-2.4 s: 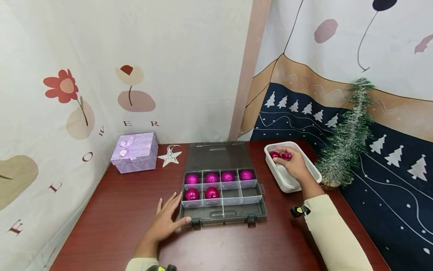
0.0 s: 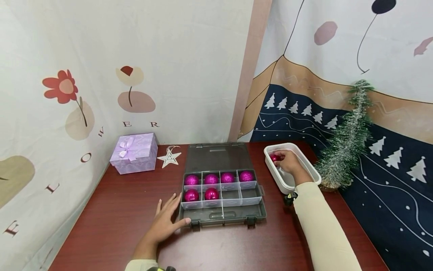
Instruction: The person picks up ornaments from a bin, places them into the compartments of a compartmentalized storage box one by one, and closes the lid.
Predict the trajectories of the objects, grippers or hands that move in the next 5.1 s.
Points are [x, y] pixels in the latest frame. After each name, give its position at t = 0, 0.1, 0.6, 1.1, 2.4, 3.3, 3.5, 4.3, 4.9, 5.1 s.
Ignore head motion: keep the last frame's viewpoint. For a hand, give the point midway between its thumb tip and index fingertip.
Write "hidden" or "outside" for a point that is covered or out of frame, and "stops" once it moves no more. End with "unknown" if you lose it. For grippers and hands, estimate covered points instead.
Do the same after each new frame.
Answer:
shiny magenta ball ornament: [275, 158] [275, 158] [277, 158] [279, 157] [276, 154] [257, 164] [252, 167] [239, 179] [234, 185] [233, 187]
right hand: [270, 159] [270, 160] [271, 158] [275, 155] [270, 154] [251, 163] [247, 166] [233, 180] [227, 186] [227, 188]

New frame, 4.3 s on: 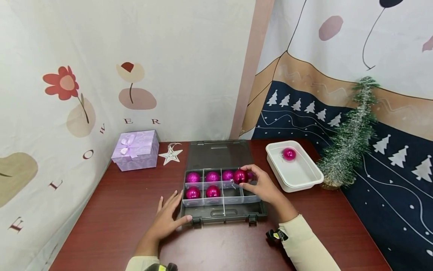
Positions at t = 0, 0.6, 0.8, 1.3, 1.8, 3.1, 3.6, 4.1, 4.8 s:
shiny magenta ball ornament: [240, 177] [235, 183] [234, 185] [233, 187] [233, 189] [230, 191] stops
right hand: [234, 178] [229, 184] [228, 185] [227, 188] [228, 190] [259, 165] [274, 157] [281, 155] [282, 153]

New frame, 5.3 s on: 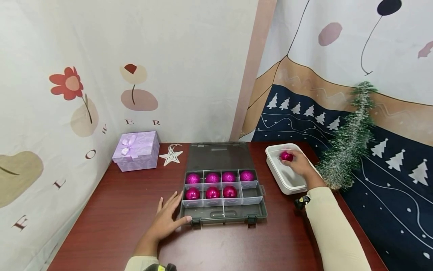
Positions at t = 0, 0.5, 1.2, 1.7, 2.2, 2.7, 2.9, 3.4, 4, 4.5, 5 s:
shiny magenta ball ornament: [286, 157] [284, 158] [285, 160] [286, 160] [286, 162] [287, 162] [284, 163] [274, 168] [261, 177] [257, 181] [252, 187]
right hand: [280, 157] [279, 158] [281, 159] [283, 159] [284, 162] [285, 162] [282, 163] [273, 169] [259, 177] [254, 181] [250, 187]

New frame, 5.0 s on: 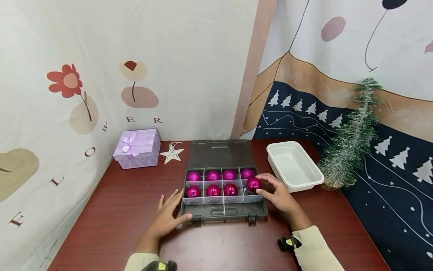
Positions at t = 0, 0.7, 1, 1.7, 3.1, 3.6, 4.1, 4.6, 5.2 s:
translucent gray storage box lid: [221, 154] [221, 154] [221, 154] [221, 154] [221, 154] [221, 154] [222, 154] [222, 151] [222, 145]
right hand: [251, 185] [248, 187] [248, 188] [251, 180] [248, 169] stops

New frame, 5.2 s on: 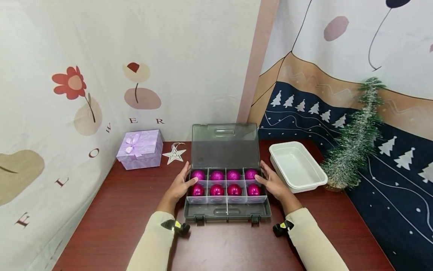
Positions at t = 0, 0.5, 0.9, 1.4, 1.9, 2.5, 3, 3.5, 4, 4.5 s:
translucent gray storage box lid: [225, 145] [225, 142] [226, 143] [226, 145] [226, 145] [226, 147] [227, 152] [228, 163] [227, 174] [227, 183]
left hand: [186, 170] [187, 168] [188, 167] [187, 165] [187, 166] [188, 158] [183, 158] [179, 171] [180, 181] [183, 195]
right hand: [253, 168] [252, 166] [252, 165] [253, 163] [253, 163] [253, 156] [260, 156] [264, 169] [265, 182] [262, 193]

